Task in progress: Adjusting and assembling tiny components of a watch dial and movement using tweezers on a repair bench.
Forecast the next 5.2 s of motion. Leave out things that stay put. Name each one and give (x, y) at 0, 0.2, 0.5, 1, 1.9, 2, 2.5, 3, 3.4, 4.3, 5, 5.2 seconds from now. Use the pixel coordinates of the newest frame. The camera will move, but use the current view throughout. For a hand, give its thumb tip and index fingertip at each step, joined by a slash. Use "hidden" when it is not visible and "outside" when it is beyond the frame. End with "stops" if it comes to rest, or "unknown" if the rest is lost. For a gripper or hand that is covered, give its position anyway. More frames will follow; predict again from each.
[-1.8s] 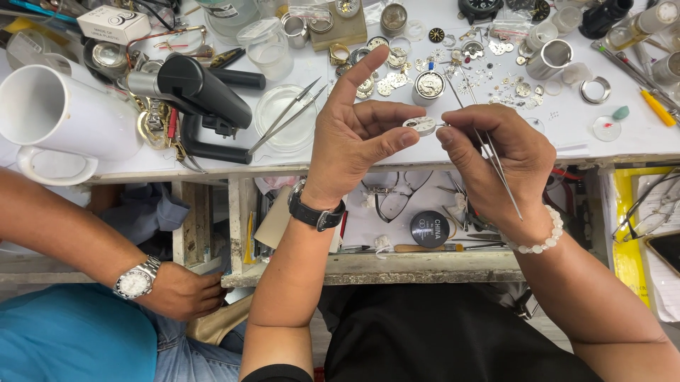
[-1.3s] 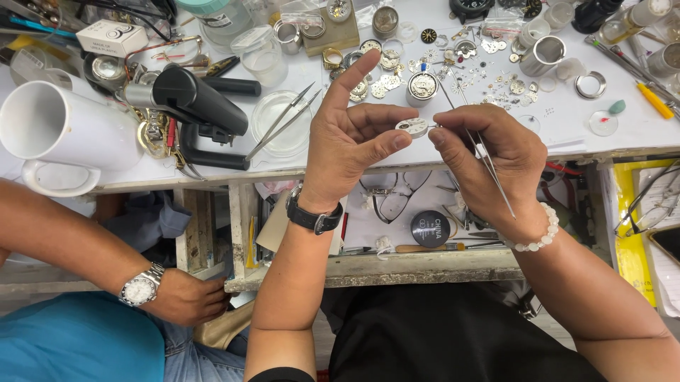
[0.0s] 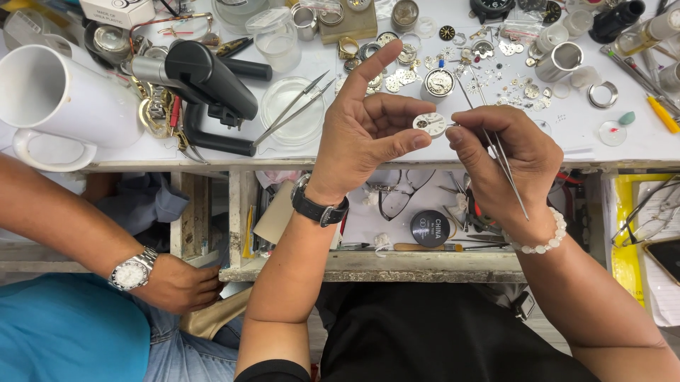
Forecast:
watch movement with white dial: (430, 124) (429, 123) (429, 124) (429, 124) (447, 122) (439, 124) (436, 124) (437, 124) (438, 124) (438, 127) (448, 128) (448, 127)
fine-tipped steel tweezers: (497, 150) (495, 149) (496, 150) (496, 150) (516, 155) (508, 156) (500, 145) (501, 145) (502, 145) (502, 148) (523, 152) (506, 175)
left hand: (427, 141)/(395, 48) (426, 142)/(395, 48) (427, 142)/(394, 48) (426, 141)/(393, 48) (435, 141)/(406, 48) (436, 137)/(407, 50) (441, 134)/(403, 47) (441, 132)/(401, 47) (442, 133)/(403, 48) (443, 143)/(407, 51) (453, 141)/(430, 67) (452, 137)/(437, 73)
right hand: (453, 127)/(462, 122) (452, 128)/(461, 127) (451, 129)/(459, 126) (451, 128)/(459, 125) (476, 130)/(477, 120) (466, 125)/(471, 123) (458, 129)/(465, 124) (459, 128)/(467, 123) (458, 128)/(468, 124) (457, 131)/(468, 126) (507, 140)/(508, 106) (489, 164)/(506, 141)

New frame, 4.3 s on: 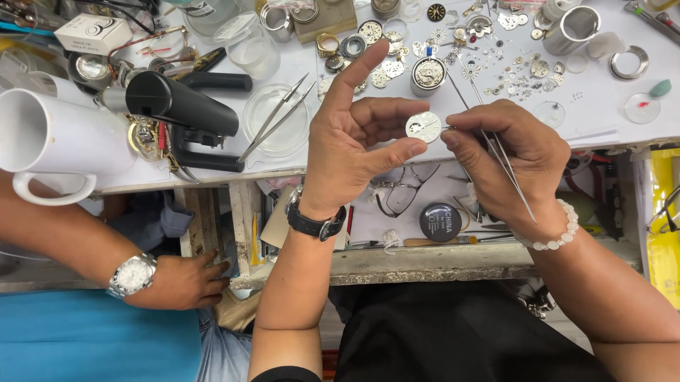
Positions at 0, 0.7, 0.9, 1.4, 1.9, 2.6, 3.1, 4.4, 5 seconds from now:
watch movement with white dial: (424, 127) (435, 127) (437, 124) (439, 126) (439, 126) (439, 126) (439, 126) (471, 177) (474, 173)
fine-tipped steel tweezers: (496, 145) (519, 150) (506, 172) (488, 185) (489, 185) (489, 186) (493, 188) (561, 192) (568, 190)
left hand: (425, 149)/(379, 49) (443, 140)/(403, 67) (445, 133)/(413, 71) (448, 136)/(418, 72) (448, 137)/(421, 72) (447, 138)/(423, 73) (449, 139)/(421, 72) (481, 203)/(424, 68) (482, 193)/(421, 64)
right hand: (445, 130)/(456, 124) (498, 139)/(501, 96) (487, 160)/(504, 133) (467, 164)/(463, 162) (469, 161)/(463, 162) (467, 162)/(462, 160) (468, 163)/(467, 162) (503, 184)/(509, 171) (518, 174)/(514, 173)

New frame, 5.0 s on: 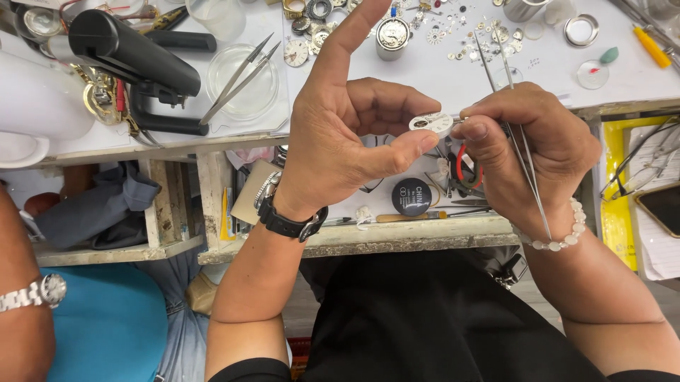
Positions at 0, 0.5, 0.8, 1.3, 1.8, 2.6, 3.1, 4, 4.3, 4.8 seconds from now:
watch movement with white dial: (431, 124) (432, 124) (431, 124) (436, 133) (444, 137) (437, 121) (436, 120) (433, 125) (435, 128) (411, 86)
left hand: (434, 137)/(375, 5) (434, 142)/outside (433, 141)/outside (444, 157)/(374, 33) (450, 159)/(398, 69) (443, 138)/(393, 34) (442, 139)/(393, 48) (439, 146)/(385, 37) (442, 149)/(386, 33) (412, 107)/outside
right hand: (471, 120)/(469, 125) (470, 119)/(474, 122) (472, 116)/(472, 120) (478, 119)/(477, 128) (486, 121)/(479, 136) (464, 122)/(467, 111) (466, 113)/(465, 116) (459, 125)/(461, 123) (461, 124)/(464, 125) (485, 106)/(490, 87)

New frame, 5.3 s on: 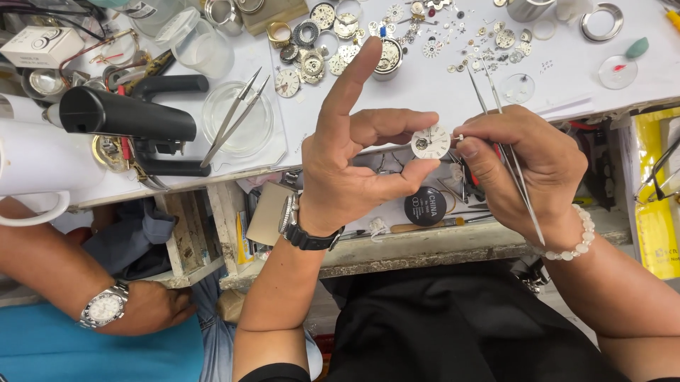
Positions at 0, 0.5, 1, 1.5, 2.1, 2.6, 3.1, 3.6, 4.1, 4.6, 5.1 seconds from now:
watch movement with white dial: (430, 142) (431, 142) (410, 107) stops
fine-tipped steel tweezers: (510, 157) (512, 159) (509, 154) (507, 153) (508, 160) (506, 191) (479, 177) (475, 173) (476, 180) (469, 175) (493, 178)
left hand: (437, 164)/(369, 56) (438, 165)/(377, 63) (410, 117)/(400, 51) (416, 120)/(389, 52) (422, 116)/(395, 47) (419, 115)/(399, 53) (423, 138)/(394, 123) (417, 153)/(380, 147) (423, 162)/(390, 157) (428, 157)/(393, 156) (380, 204)/(348, 182)
right hand: (462, 138)/(465, 135) (463, 141)/(465, 135) (471, 144)/(478, 133) (469, 147)/(473, 143) (467, 153)/(474, 144) (483, 196)/(486, 148) (445, 164)/(448, 139) (446, 160)/(456, 142) (442, 163)/(454, 142) (437, 159)/(445, 144) (469, 164)/(484, 126)

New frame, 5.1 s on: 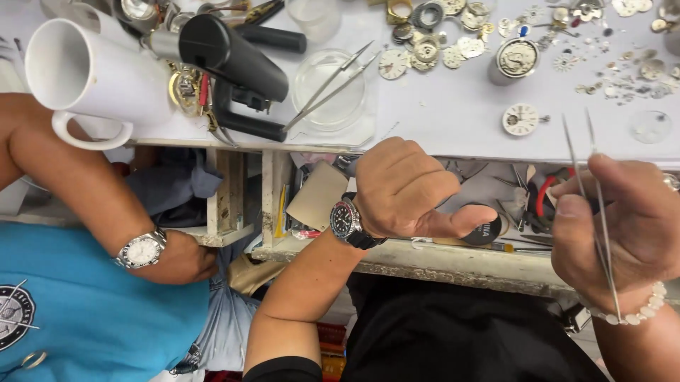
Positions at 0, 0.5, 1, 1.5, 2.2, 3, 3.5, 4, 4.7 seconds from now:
fine-tipped steel tweezers: (597, 218) (480, 180) (463, 172) (567, 168) (535, 248) (483, 279) (480, 277) (466, 175) (449, 153)
tiny metal watch part: hidden hidden (421, 97) (470, 144) (418, 202) (417, 206) (416, 202) (424, 96) (410, 96)
left hand: (491, 219)/(449, 187) (414, 221)/(412, 166) (406, 216)/(410, 162) (326, 230)/(376, 106) (294, 148)/(442, 88) (301, 152)/(439, 86) (302, 151)/(433, 82) (319, 195)/(380, 150) (397, 205)/(387, 161)
right hand: (570, 197)/(605, 160) (467, 152)/(455, 155) (458, 158)/(440, 148) (551, 175)/(557, 162) (510, 246)/(524, 226) (465, 264)/(464, 263) (462, 259)/(459, 260) (452, 151)/(445, 146) (434, 136)/(436, 129)

